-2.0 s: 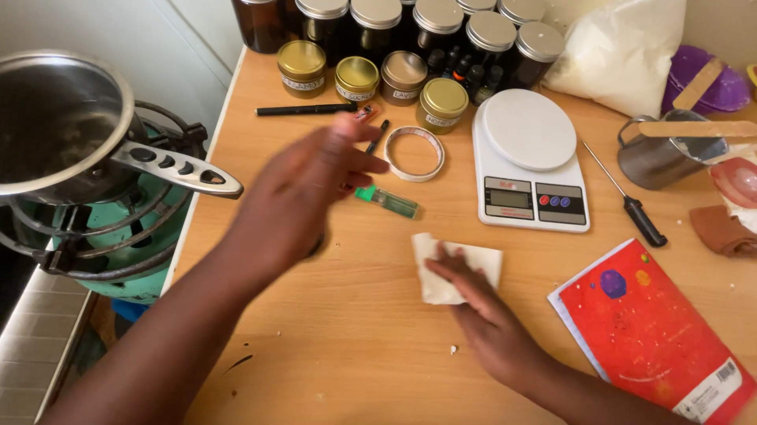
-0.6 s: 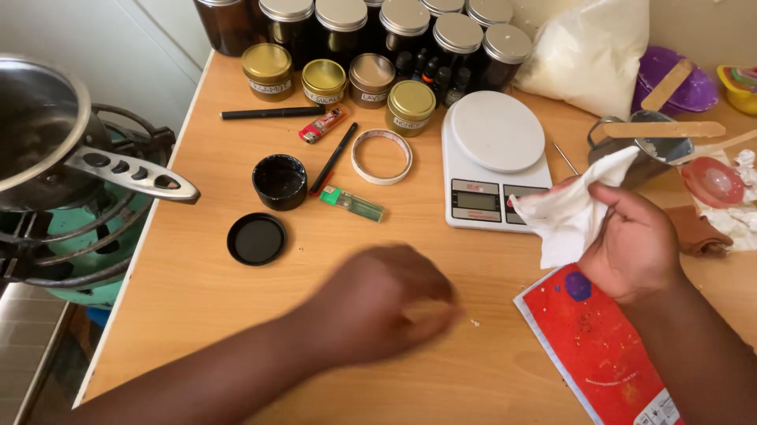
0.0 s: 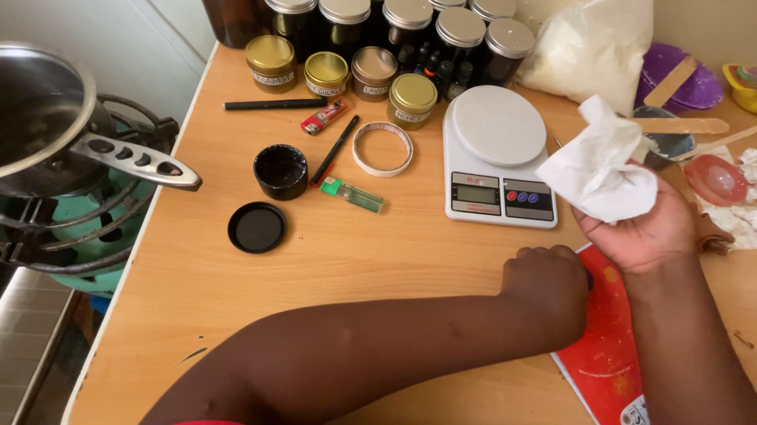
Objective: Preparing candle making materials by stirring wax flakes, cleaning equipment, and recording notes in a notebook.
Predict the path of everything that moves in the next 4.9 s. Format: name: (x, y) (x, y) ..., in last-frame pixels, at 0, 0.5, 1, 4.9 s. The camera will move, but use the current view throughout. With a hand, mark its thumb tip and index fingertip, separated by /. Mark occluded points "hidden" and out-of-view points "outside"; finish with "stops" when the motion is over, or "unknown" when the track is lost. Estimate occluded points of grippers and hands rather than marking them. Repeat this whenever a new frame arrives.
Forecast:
red-covered notebook: (603, 342) (595, 345) (497, 282) (393, 306)
left hand: (571, 311)/(556, 268) (609, 289)/(578, 286) (437, 225)/(464, 175) (369, 222)/(382, 208)
right hand: (624, 157)/(605, 131) (636, 157)/(621, 131) unknown

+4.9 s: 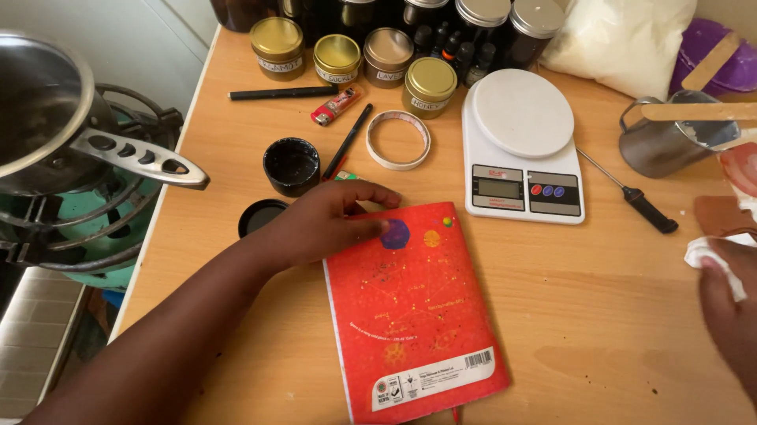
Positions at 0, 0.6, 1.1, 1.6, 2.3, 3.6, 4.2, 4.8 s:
red-covered notebook: (414, 313) (411, 306) (428, 305) (448, 293) (478, 269) (477, 271) (497, 271) (484, 262)
red ballpoint pen: hidden hidden hidden (506, 345) (494, 275) (653, 349) (528, 271) (509, 274)
left hand: (386, 223)/(399, 206) (374, 172)/(391, 204) (377, 174)/(394, 205) (350, 150)/(397, 192) (377, 242)/(397, 209) (389, 194)/(397, 214) (403, 342)/(446, 295) (416, 391)/(424, 376)

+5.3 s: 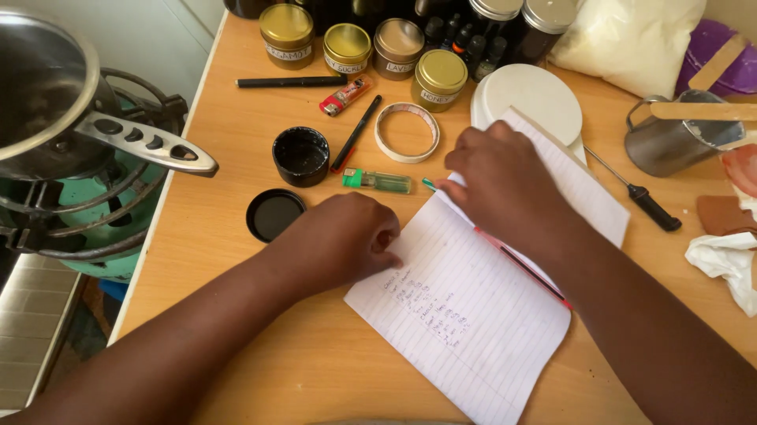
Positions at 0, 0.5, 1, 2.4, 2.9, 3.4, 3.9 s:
red-covered notebook: (491, 260) (491, 260) (494, 263) (515, 255) stops
green and white striped pen: (431, 185) (527, 54) (530, 224) (505, 247) (509, 254) (509, 247) (512, 247)
left hand: (394, 264)/(379, 252) (390, 279)/(401, 242) (407, 291)/(424, 239) (404, 337)/(447, 231) stops
right hand: (443, 189)/(456, 183) (572, 29)/(558, 34) (540, 205)/(527, 174) (438, 258)/(465, 268) stops

